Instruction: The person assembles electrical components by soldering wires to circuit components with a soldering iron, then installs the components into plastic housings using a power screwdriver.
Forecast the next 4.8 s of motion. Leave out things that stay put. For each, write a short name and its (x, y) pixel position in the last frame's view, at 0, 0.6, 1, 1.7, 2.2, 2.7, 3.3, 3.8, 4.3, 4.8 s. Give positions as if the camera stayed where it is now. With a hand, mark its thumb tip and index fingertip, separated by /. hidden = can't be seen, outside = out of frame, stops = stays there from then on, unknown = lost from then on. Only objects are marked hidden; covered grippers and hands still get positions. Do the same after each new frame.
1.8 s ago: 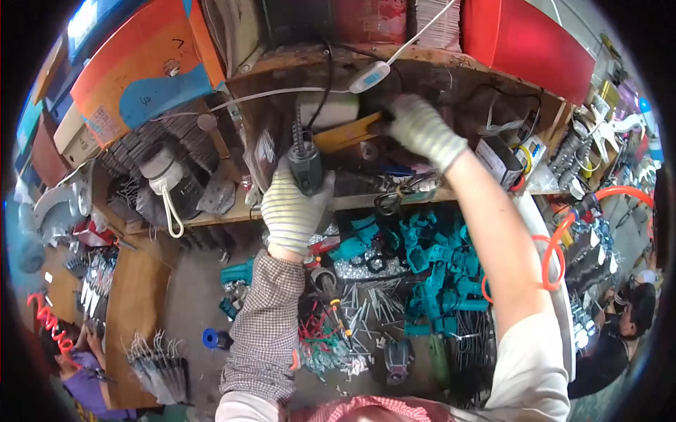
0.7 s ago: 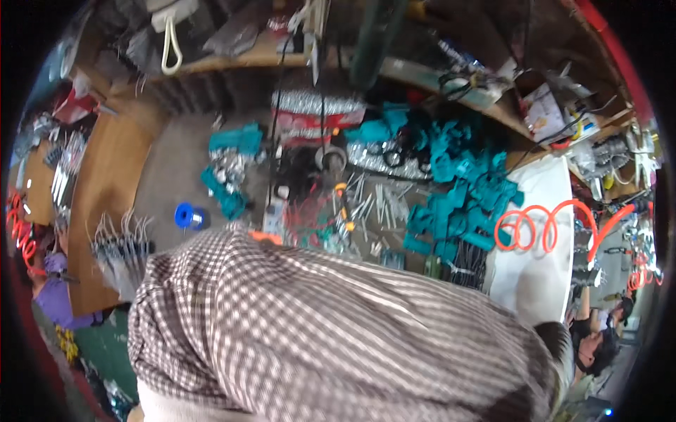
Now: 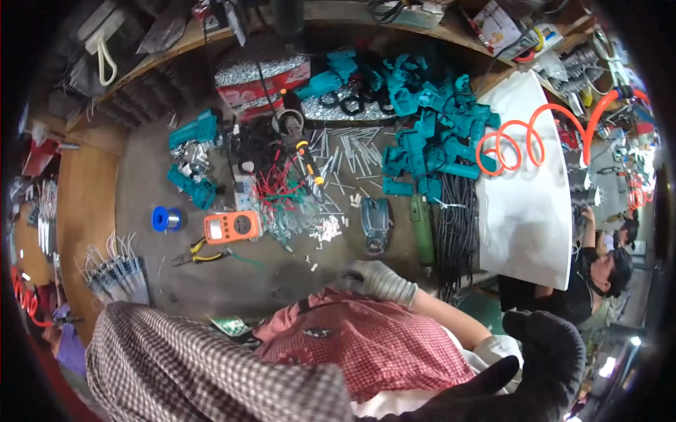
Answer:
green and orange screwdriver: (284, 92) (284, 92) (284, 92) (284, 92) (313, 109) (361, 239) (371, 260) (355, 247) stops
left hand: (415, 345)/(424, 321) (390, 330)/(394, 309) (294, 289)/(298, 273) (291, 285)/(290, 265) (290, 284)/(291, 267) (291, 285)/(293, 271) (354, 352)/(369, 344) (271, 318)/(266, 310) (268, 321)/(265, 315) (275, 340)/(273, 336)
right hand: (349, 285)/(345, 273) (374, 161)/(369, 169) (365, 184)/(370, 183) (327, 103)/(330, 101) (323, 107)/(330, 99) (375, 251)/(377, 249) (379, 273)/(385, 271) (391, 298)/(393, 296) (377, 274)/(379, 272) (385, 306)/(384, 300)

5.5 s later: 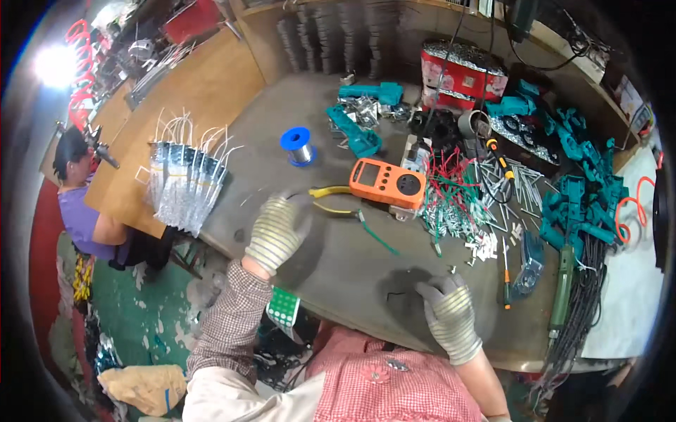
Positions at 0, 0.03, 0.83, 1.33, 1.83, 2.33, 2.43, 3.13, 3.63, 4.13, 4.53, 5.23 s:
black and orange soldering iron: (492, 146) (492, 146) (492, 146) (500, 150) (468, 148) (472, 169) (461, 193) (426, 236) (430, 246) (428, 244) (429, 247) (431, 252)
green and orange screwdriver: (506, 276) (506, 276) (506, 276) (506, 276) (506, 276) (506, 279) (506, 281) (499, 308) (509, 304) (508, 303) (506, 305) (503, 296)
left hand: (303, 217)/(306, 201) (305, 215)/(308, 198) (497, 187)/(508, 182) (502, 148)/(502, 154) (468, 157)/(470, 166) (445, 183)/(453, 184) (436, 206)/(442, 195) (408, 250)/(416, 226) (421, 257)/(419, 241) (416, 256)/(418, 240) (415, 259)/(417, 242) (414, 266)/(421, 245)
right hand: (431, 298)/(423, 288) (431, 297)/(422, 288) (431, 300)/(424, 287) (428, 303)/(424, 290) (338, 308)/(337, 299) (499, 301)/(512, 294) (499, 302)/(513, 293) (522, 308)/(500, 300) (524, 311)/(501, 311) (525, 308)/(500, 311) (525, 308)/(502, 320) (525, 301)/(513, 297)

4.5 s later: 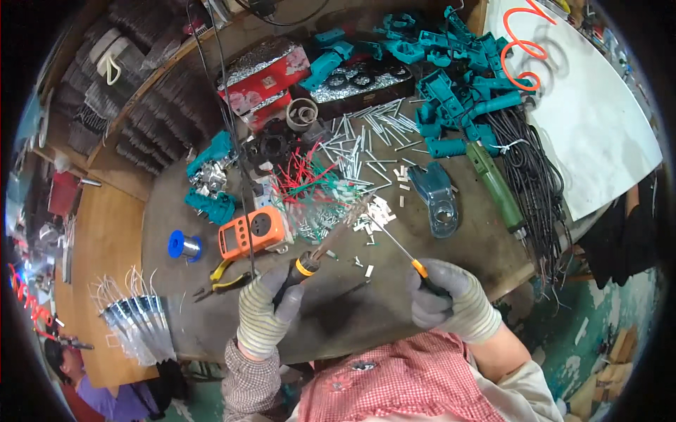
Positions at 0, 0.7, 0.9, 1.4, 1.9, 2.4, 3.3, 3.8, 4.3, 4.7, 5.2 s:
black and orange soldering iron: (306, 267) (314, 267) (312, 266) (315, 266) (316, 264) (295, 260) (170, 254) (302, 255) (351, 262) (339, 258) (319, 260)
green and orange screwdriver: (419, 268) (420, 253) (420, 250) (424, 245) (413, 257) (405, 237) (388, 233) stops
yellow-handled needle-nose pliers: (217, 282) (217, 282) (217, 282) (217, 282) (217, 282) (217, 282) (339, 295) (449, 292) (458, 261) (456, 248) (451, 237)
worn soldering iron tip: (365, 197) (369, 195) (364, 194) (366, 192) (360, 192) (334, 183) (362, 179) (377, 178) (421, 202) (411, 197) (397, 193)
left hand: (298, 287)/(290, 273) (309, 289)/(297, 271) (308, 289)/(296, 272) (311, 288)/(299, 273) (312, 289)/(303, 276) (299, 283)/(283, 264) (181, 275)/(163, 254) (286, 276)/(279, 246) (330, 279)/(332, 250) (326, 286)/(323, 257) (311, 281)/(307, 263)
right hand: (436, 263)/(418, 290) (440, 248)/(426, 251) (434, 254)/(433, 250) (442, 248)/(437, 244) (419, 281)/(416, 279) (398, 280)/(388, 252) (241, 309)/(238, 301) (441, 313)/(433, 311) (445, 290)/(446, 275) (444, 272)/(455, 272) (441, 264)/(454, 261)

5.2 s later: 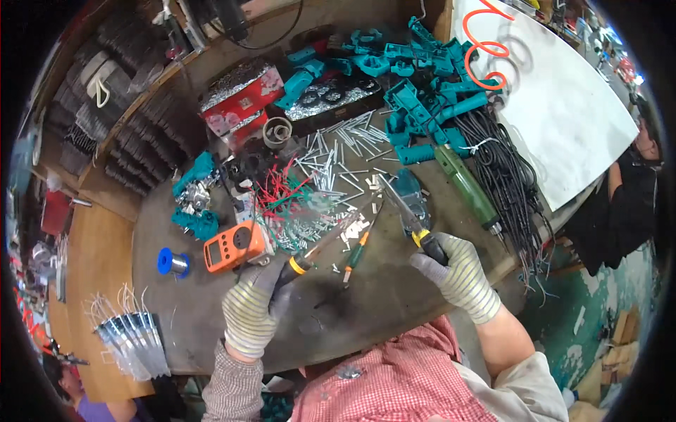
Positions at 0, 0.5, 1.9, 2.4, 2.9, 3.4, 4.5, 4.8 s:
black and orange soldering iron: (297, 266) (277, 281) (293, 262) (307, 271) (453, 314) (492, 302) hidden hidden
yellow-handled needle-nose pliers: (420, 236) (449, 211) outside (457, 28) (566, 302) (500, 342) (499, 338) (507, 337)
worn soldering iron tip: (368, 199) (415, 155) hidden hidden hidden hidden hidden hidden
left hand: (291, 286)/(286, 270) (267, 292)/(272, 285) (290, 279)/(283, 257) (302, 288)/(292, 268) (427, 318)/(441, 299) (477, 303)/(477, 293) (501, 300)/(499, 287) (499, 296)/(508, 282)
right hand: (415, 263)/(428, 260) (438, 232)/(438, 240) outside (455, 38)/(439, 31) (567, 325)/(550, 311) (489, 361)/(478, 357) (509, 356)/(491, 349) (510, 351)/(492, 347)

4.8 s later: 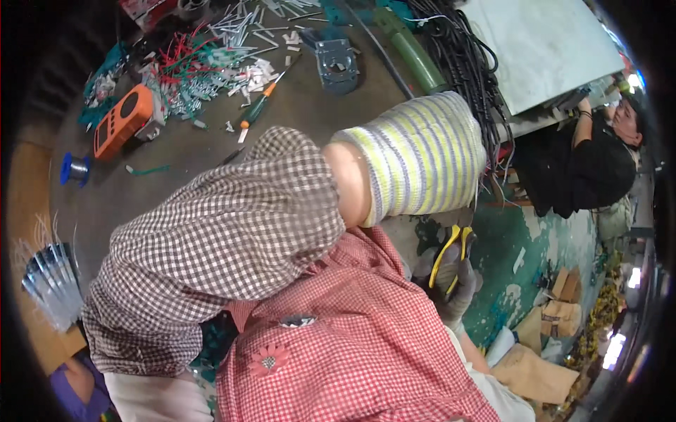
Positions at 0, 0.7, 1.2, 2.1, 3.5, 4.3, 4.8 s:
black and orange soldering iron: hidden hidden (133, 130) (148, 188) (160, 199) (162, 200) (158, 195)
yellow-handled needle-nose pliers: (461, 235) (475, 217) (387, 93) hidden (380, 83) stops
black soldering iron tip: (230, 158) (230, 158) (230, 158) (256, 92) (262, 152) (250, 145) (251, 142)
left hand: (451, 164)/(463, 148) (406, 147)/(407, 136) (128, 167)/(113, 144) (142, 211)/(132, 180) (152, 216)/(148, 195) (154, 216)/(149, 193) (150, 213)/(144, 192)
right hand: (466, 255)/(439, 249) (471, 244)/(466, 227) (394, 131)/(404, 110) (273, 75)/(267, 59) (250, 100)/(251, 94) (239, 123)/(243, 113) (257, 106)/(246, 88)

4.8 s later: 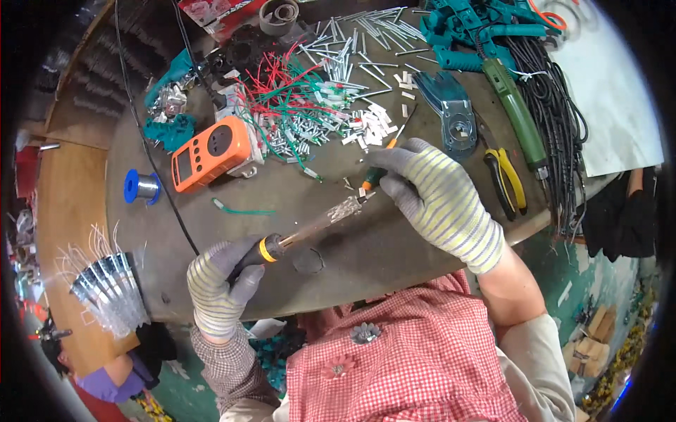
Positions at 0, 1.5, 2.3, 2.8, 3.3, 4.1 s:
black and orange soldering iron: (269, 249) (243, 229) (253, 222) (256, 224) (258, 223) (271, 218)
green and orange screwdriver: (391, 146) (412, 148) (420, 213) (409, 218) (408, 217) (426, 196)
black soldering iron tip: (367, 197) (312, 148) (325, 128) (327, 133) (332, 133) (338, 121)
left hand: (261, 267)/(251, 244) (238, 252)/(225, 237) (246, 243)/(229, 227) (251, 246)/(232, 228) (250, 244)/(234, 227) (269, 244)/(244, 223)
right hand: (395, 180)/(384, 159) (396, 182)/(404, 160) (419, 240)/(419, 208) (407, 249)/(410, 213) (406, 248)/(411, 214) (426, 213)/(439, 205)

